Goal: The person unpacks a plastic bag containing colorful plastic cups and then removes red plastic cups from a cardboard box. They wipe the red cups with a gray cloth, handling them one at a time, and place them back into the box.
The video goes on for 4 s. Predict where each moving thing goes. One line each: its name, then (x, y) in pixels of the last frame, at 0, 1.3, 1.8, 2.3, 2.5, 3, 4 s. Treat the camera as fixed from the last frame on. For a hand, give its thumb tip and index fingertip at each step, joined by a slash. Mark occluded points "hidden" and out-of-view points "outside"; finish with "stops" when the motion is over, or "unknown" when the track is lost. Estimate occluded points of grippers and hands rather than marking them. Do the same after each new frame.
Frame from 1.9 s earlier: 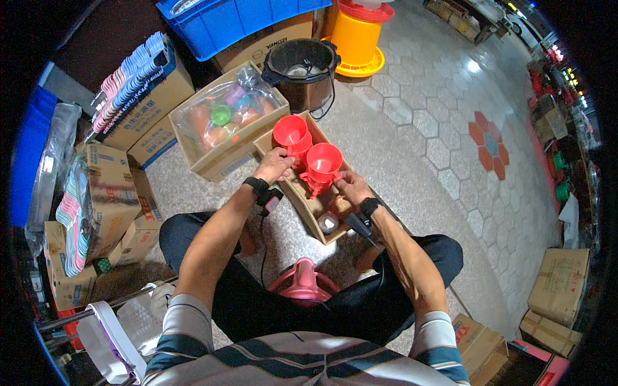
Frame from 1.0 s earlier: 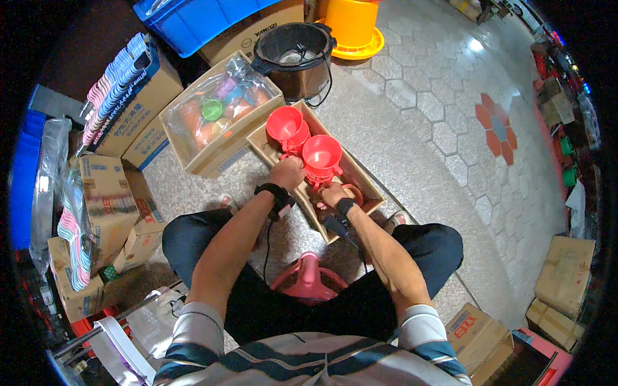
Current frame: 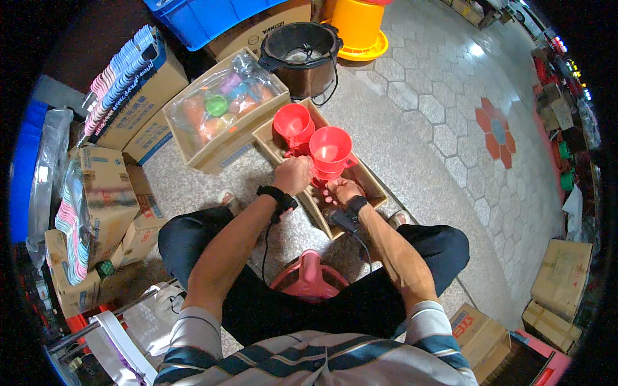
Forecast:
stack of red plastic cups: (329, 152) (407, 145) (408, 159) stops
stack of red plastic cups: (295, 126) (295, 126) (296, 129) (298, 129) (298, 129) (294, 134) (335, 98)
left hand: (310, 171)/(305, 167) (292, 144)/(292, 151) (284, 135)/(287, 149) (293, 128)/(300, 144) (294, 129)/(299, 141) (287, 135)/(291, 150) (312, 107)/(322, 121)
right hand: (327, 183)/(325, 185) (393, 166)/(390, 170) (392, 179)/(389, 179) (410, 186)/(409, 183) (409, 180)/(406, 177) (318, 164)/(317, 164) (339, 135)/(333, 141)

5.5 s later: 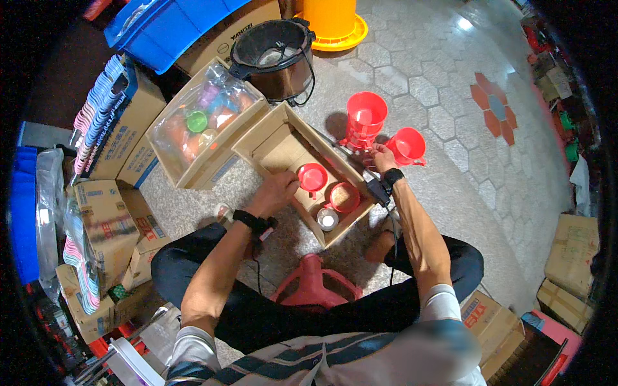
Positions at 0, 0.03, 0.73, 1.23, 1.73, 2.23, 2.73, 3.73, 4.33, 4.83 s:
gray cloth: hidden hidden (176, 349) (176, 349) (176, 349) (176, 349) (191, 307) (258, 171) (218, 196) (316, 202)
left hand: (298, 183)/(295, 182) (298, 183)/(295, 183) (305, 226)/(331, 214) (309, 241)/(320, 243) (301, 230)/(309, 244) (175, 292)/(184, 279) (183, 306)/(171, 302) (216, 141)/(220, 121) (189, 147)/(204, 130) (320, 170)/(329, 147)
right hand: (369, 148)/(366, 148) (370, 149)/(367, 148) (289, 236)/(286, 213) (358, 191)/(351, 198) (351, 197)/(347, 209) (358, 180)/(348, 191) (361, 188)/(348, 194) (297, 292)/(307, 285) (334, 212)/(350, 207) (350, 184)/(332, 182)

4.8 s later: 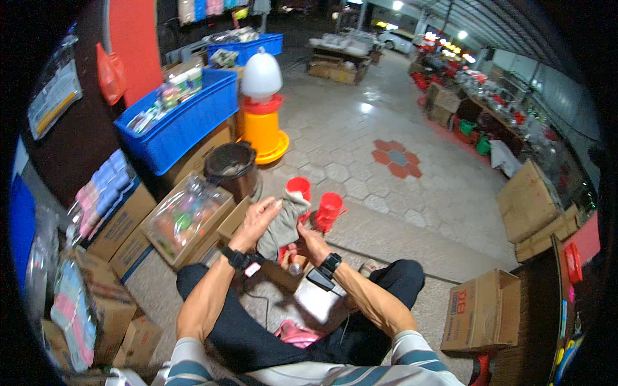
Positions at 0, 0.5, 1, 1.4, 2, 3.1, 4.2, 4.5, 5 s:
gray cloth: (282, 225) (316, 201) (305, 200) (281, 191) (291, 206) (299, 197) (236, 192) (224, 186) (210, 194)
left hand: (280, 209)/(281, 201) (293, 197)/(293, 194) (290, 191)/(291, 192) (270, 178)/(274, 177) (284, 189)/(287, 189) (268, 201)/(268, 186) (230, 204)/(224, 188) (227, 196)/(217, 180) (215, 203)/(205, 189)
right hand: (299, 224)/(288, 231) (322, 192)/(309, 184) (321, 189)/(310, 181) (313, 185)/(301, 189) (299, 193)/(291, 191) (306, 182)/(297, 183) (292, 213)/(289, 206) (308, 216)/(308, 216) (281, 256)/(284, 258)

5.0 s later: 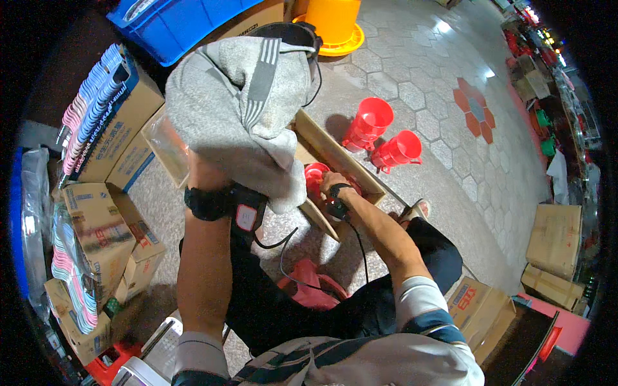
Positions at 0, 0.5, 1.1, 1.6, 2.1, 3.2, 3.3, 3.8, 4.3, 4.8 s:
single red plastic cup: (315, 177) (316, 176) (335, 173) (355, 142) (397, 162) hidden hidden (401, 145) (401, 140) (400, 134)
gray cloth: (238, 114) (221, 120) (250, 112) (309, 117) (356, 156) (396, 157) (391, 160) (362, 148) (387, 136) (328, 114)
left hand: (246, 125)/(232, 98) (233, 135)/(221, 112) (218, 100)/(238, 89) (327, 130)/(318, 99) (337, 127)/(345, 105) (384, 160)/(387, 129) (381, 150)/(380, 127) (363, 121)/(363, 104) (381, 147)/(380, 97) (325, 92)/(319, 81)
right hand: (321, 183)/(324, 183) (326, 184)/(330, 182) (344, 180)/(347, 172) (371, 139)/(374, 139) (393, 147)/(397, 137) (397, 147)/(383, 129) (406, 144)/(387, 126) (422, 138)/(378, 123) (409, 140)/(400, 123) (400, 145)/(415, 121)

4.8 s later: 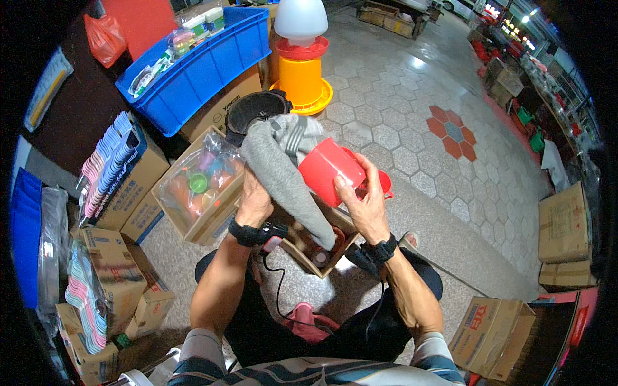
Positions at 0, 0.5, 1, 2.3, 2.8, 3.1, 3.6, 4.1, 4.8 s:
single red plastic cup: (331, 172) (334, 181) (333, 171) (341, 192) (320, 187) (324, 194) (336, 188) (342, 183) (346, 187)
gray cloth: (282, 169) (306, 188) (294, 173) (317, 181) (288, 180) (293, 195) (304, 187) (307, 185) (323, 194)
left hand: (274, 152)/(275, 144) (297, 159)/(296, 154) (299, 167)/(292, 149) (312, 186)/(307, 147) (287, 166)/(294, 155) (294, 172)/(302, 161) (304, 173)/(310, 163) (306, 171)/(307, 152) (321, 189)/(323, 181)
right hand: (337, 181)/(356, 158) (315, 213)/(346, 161) (344, 186)/(345, 162) (319, 224)/(342, 167) (315, 222)/(333, 172) (319, 229)/(330, 179) (323, 214)/(350, 165) (333, 204)/(355, 170) (345, 188)/(357, 168)

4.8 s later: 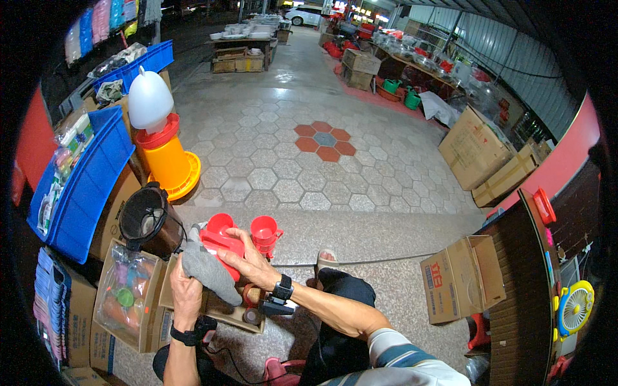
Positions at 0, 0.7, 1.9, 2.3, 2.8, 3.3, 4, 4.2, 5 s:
single red plastic cup: (225, 252) (233, 254) (218, 265) (223, 268) (232, 271) (226, 264) stops
gray cloth: (207, 268) (219, 269) (237, 304) (235, 307) (196, 248) (228, 309) (239, 304) stops
left hand: (203, 265)/(202, 258) (217, 273)/(214, 260) (213, 270)/(213, 255) (220, 271)/(219, 257) (224, 274)/(203, 254) (220, 270)/(208, 256) (220, 275)/(213, 255) stops
right hand: (221, 254)/(229, 230) (230, 241)/(228, 235) (222, 276)/(225, 234) (228, 278)/(226, 239) (230, 254)/(232, 249) (233, 256)/(227, 226) (231, 257)/(226, 239) stops

